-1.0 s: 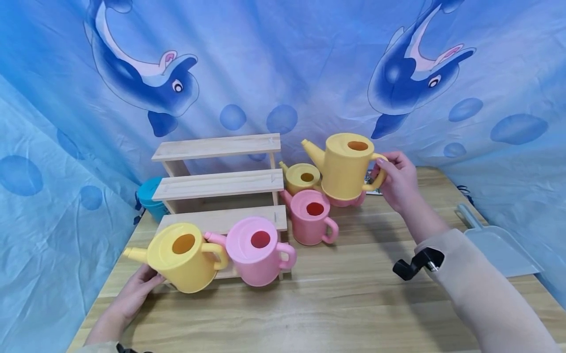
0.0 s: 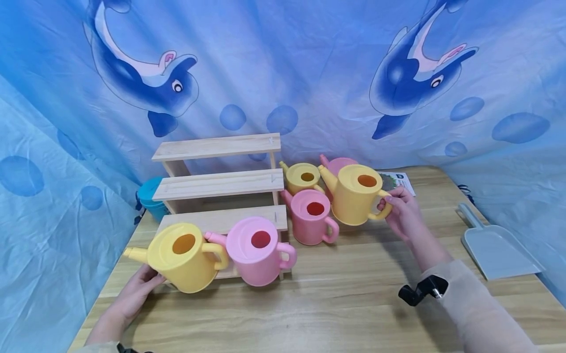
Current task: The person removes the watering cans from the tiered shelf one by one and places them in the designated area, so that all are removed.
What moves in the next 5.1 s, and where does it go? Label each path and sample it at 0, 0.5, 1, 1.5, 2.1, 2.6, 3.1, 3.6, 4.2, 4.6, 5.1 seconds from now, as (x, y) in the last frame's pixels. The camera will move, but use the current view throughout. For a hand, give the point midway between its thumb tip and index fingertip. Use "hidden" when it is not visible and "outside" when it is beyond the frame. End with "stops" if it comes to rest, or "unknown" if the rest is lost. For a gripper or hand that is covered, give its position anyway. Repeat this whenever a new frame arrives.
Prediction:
yellow watering can: (356, 195) (356, 204) (356, 210) stops
right hand: (384, 196) (384, 207) (383, 211) (383, 214) (385, 214) (380, 177) (293, 226) (275, 249) stops

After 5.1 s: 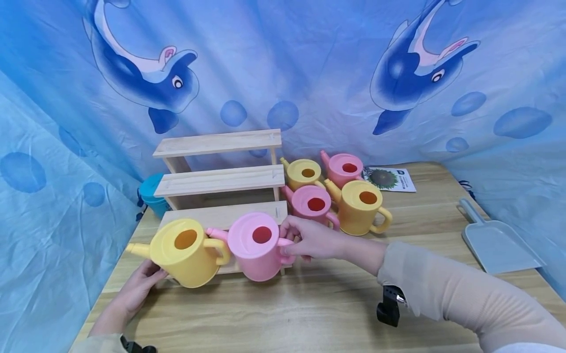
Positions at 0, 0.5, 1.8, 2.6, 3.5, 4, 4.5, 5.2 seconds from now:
pink watering can: (256, 246) (267, 247) (316, 243) (319, 249) (323, 253) (325, 247) stops
right hand: (275, 249) (286, 248) (336, 243) (338, 255) (343, 252) (312, 227) (237, 246) (207, 258)

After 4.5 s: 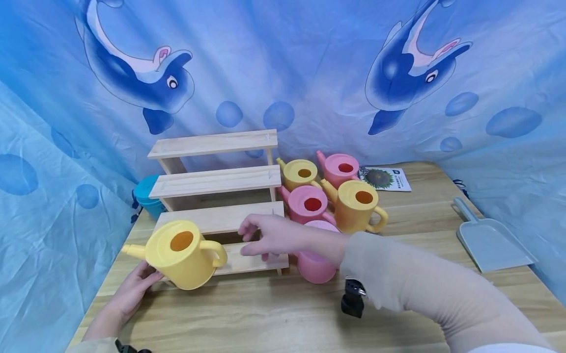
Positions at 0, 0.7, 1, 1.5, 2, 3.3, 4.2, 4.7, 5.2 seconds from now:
yellow watering can: (181, 255) (181, 255) (181, 254) (187, 249) (218, 221) (355, 196) (383, 208) (383, 226) (379, 237)
right hand: (234, 247) (204, 259) (199, 259) (208, 253) (247, 222) (393, 189) (426, 215) (422, 231) (415, 244)

